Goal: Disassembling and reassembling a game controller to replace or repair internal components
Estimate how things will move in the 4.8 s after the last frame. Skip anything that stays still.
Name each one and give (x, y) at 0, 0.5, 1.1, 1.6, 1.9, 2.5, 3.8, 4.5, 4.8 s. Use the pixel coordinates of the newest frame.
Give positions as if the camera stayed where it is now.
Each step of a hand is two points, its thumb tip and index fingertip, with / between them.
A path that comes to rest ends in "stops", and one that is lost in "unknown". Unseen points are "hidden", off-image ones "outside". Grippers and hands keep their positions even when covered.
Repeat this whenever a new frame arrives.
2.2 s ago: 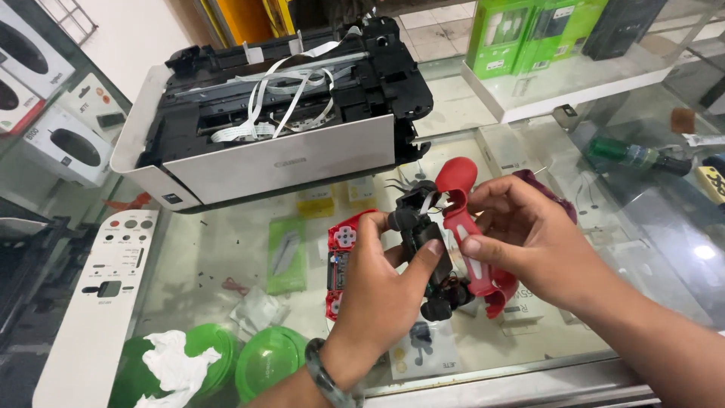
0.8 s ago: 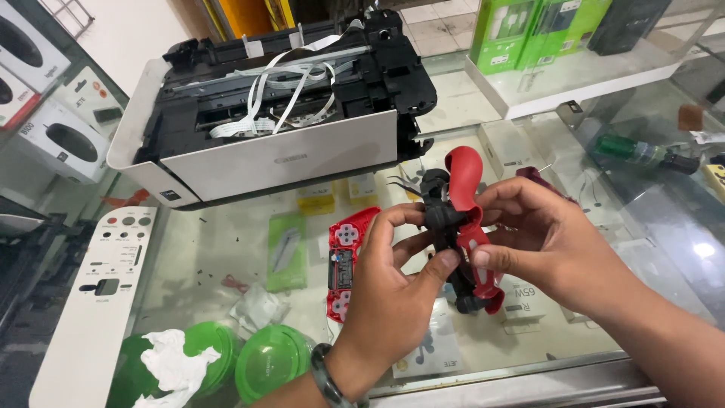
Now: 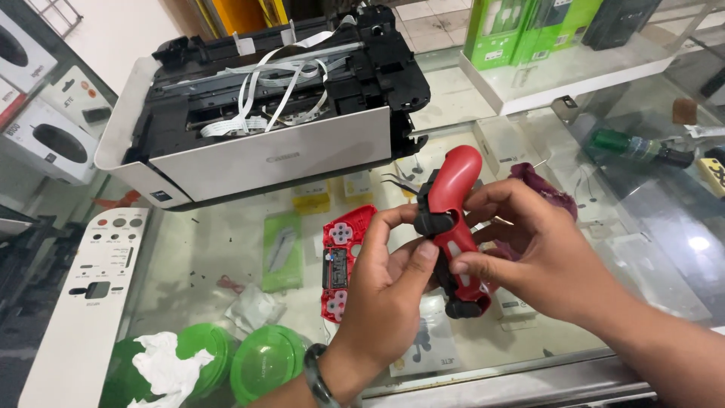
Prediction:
red game controller with exposed black internals: (455, 236) (467, 243) (466, 242) (442, 220) (446, 222) (466, 238) (472, 269) (479, 236) (477, 235)
left hand: (430, 244)/(428, 222) (434, 253)/(432, 224) (444, 256)/(433, 223) (416, 238)/(391, 198) (418, 238)/(383, 186) (440, 253)/(399, 169) (443, 298)/(433, 251) (438, 282)/(424, 222) (437, 268)/(426, 222)
right hand: (459, 265)/(473, 216) (475, 233)/(468, 208) (471, 232)/(466, 214) (458, 320)/(446, 181) (463, 274)/(455, 190) (486, 283)/(456, 197) (506, 291)/(476, 242) (529, 254)/(490, 193) (531, 245)/(484, 179)

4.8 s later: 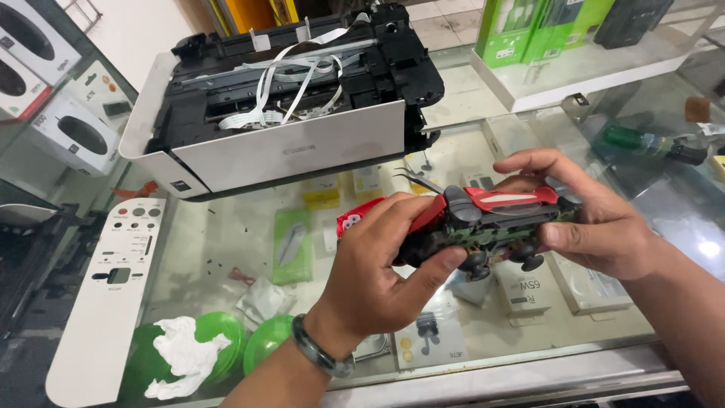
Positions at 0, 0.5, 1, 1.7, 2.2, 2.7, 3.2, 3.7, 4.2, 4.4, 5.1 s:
red game controller with exposed black internals: (494, 222) (497, 221) (493, 219) (484, 201) (494, 192) (480, 202) (466, 207) (477, 211) (495, 226) (488, 222) (497, 219)
left hand: (457, 251)/(444, 209) (470, 254)/(454, 210) (459, 248)/(448, 207) (431, 212)/(419, 165) (425, 200)/(409, 181) (444, 223)/(403, 160) (450, 233)/(401, 162) (467, 246)/(395, 151) (493, 275)/(407, 158) (479, 265)/(394, 160) (480, 266)/(407, 168)
right hand: (547, 232)/(500, 170) (551, 232)/(501, 150) (546, 231)/(503, 149) (534, 204)/(517, 144) (530, 221)/(575, 163) (524, 225)/(544, 180) (503, 241)/(509, 212) (550, 262)/(505, 201) (583, 160)/(526, 159) (560, 152)/(526, 186) (569, 147)/(541, 181)

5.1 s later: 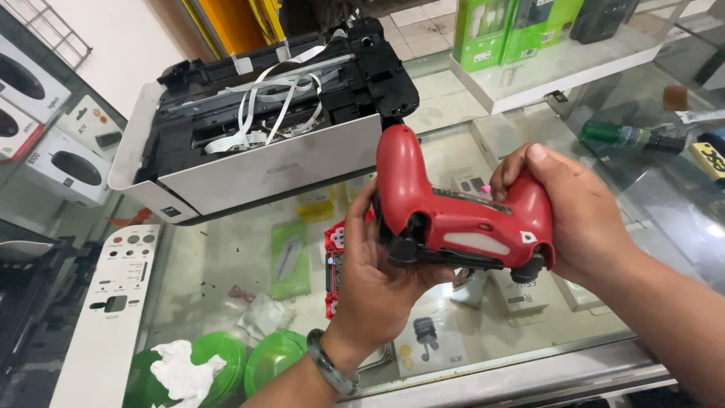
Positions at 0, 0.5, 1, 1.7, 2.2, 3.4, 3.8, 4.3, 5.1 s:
red game controller with exposed black internals: (467, 224) (466, 232) (463, 232) (463, 230) (445, 231) (447, 237) (457, 258) (482, 282) (446, 223)
left hand: (450, 272)/(378, 180) (449, 275)/(382, 184) (445, 277)/(380, 178) (445, 278)/(382, 181) (415, 253)/(381, 170) (419, 261)/(375, 176) (412, 283)/(360, 172) (395, 270)/(399, 223) (393, 222)/(407, 226)
right hand: (531, 150)/(509, 184) (533, 154)/(508, 190) (525, 154)/(499, 188) (525, 151)/(500, 190) (503, 225)/(453, 195) (480, 290)/(460, 203) (493, 304)/(466, 219) (543, 316)/(477, 247) (491, 199)/(470, 238)

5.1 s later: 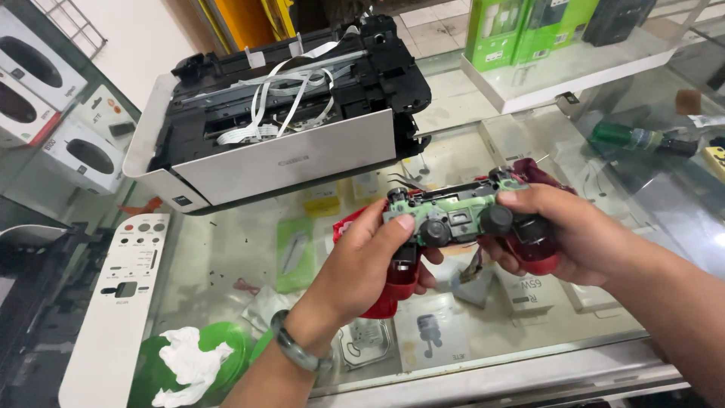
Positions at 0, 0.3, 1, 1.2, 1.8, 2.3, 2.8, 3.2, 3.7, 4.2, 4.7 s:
red game controller with exposed black internals: (460, 221) (450, 217) (463, 223) (461, 226) (457, 216) (457, 214) (454, 214) (456, 210) (469, 223) (473, 229) (475, 236)
left hand: (408, 218)/(421, 223) (399, 211)/(413, 227) (394, 209)/(419, 202) (388, 213)/(420, 201) (377, 215)/(412, 191) (377, 219)/(410, 193) (359, 202)/(415, 196) (362, 200)/(408, 216) (379, 208)/(418, 217) (389, 210)/(437, 212) (393, 214)/(440, 243)
right hand: (506, 198)/(482, 237) (498, 171)/(475, 239) (523, 168)/(473, 201) (519, 178)/(467, 196) (526, 179)/(468, 177) (521, 176)/(473, 173) (524, 183)/(483, 173) (519, 171)/(471, 163) (490, 247)/(466, 179) (487, 250)/(469, 187) (491, 259)/(467, 190)

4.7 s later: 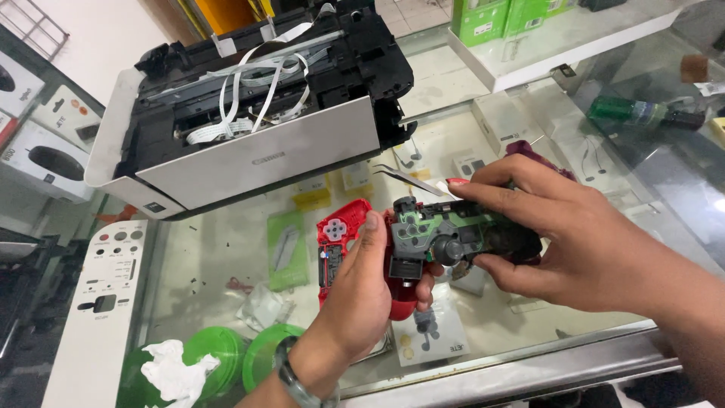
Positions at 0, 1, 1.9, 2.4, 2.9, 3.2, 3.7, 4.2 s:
red game controller with exposed black internals: (462, 235) (468, 235) (466, 235) (470, 220) (449, 218) (450, 226) (454, 252) (459, 265)
left hand: (373, 213)/(426, 241) (387, 219)/(433, 243) (384, 220)/(429, 240) (367, 217)/(432, 229) (405, 227)/(414, 220) (432, 266)/(413, 214) (400, 269)/(418, 244) (409, 288)/(429, 295)
right hand: (480, 259)/(451, 185) (484, 262)/(453, 188) (478, 264)/(458, 196) (542, 218)/(511, 125) (492, 196)/(466, 164) (500, 227)/(484, 130) (516, 230)/(500, 224) (539, 291)/(534, 272)

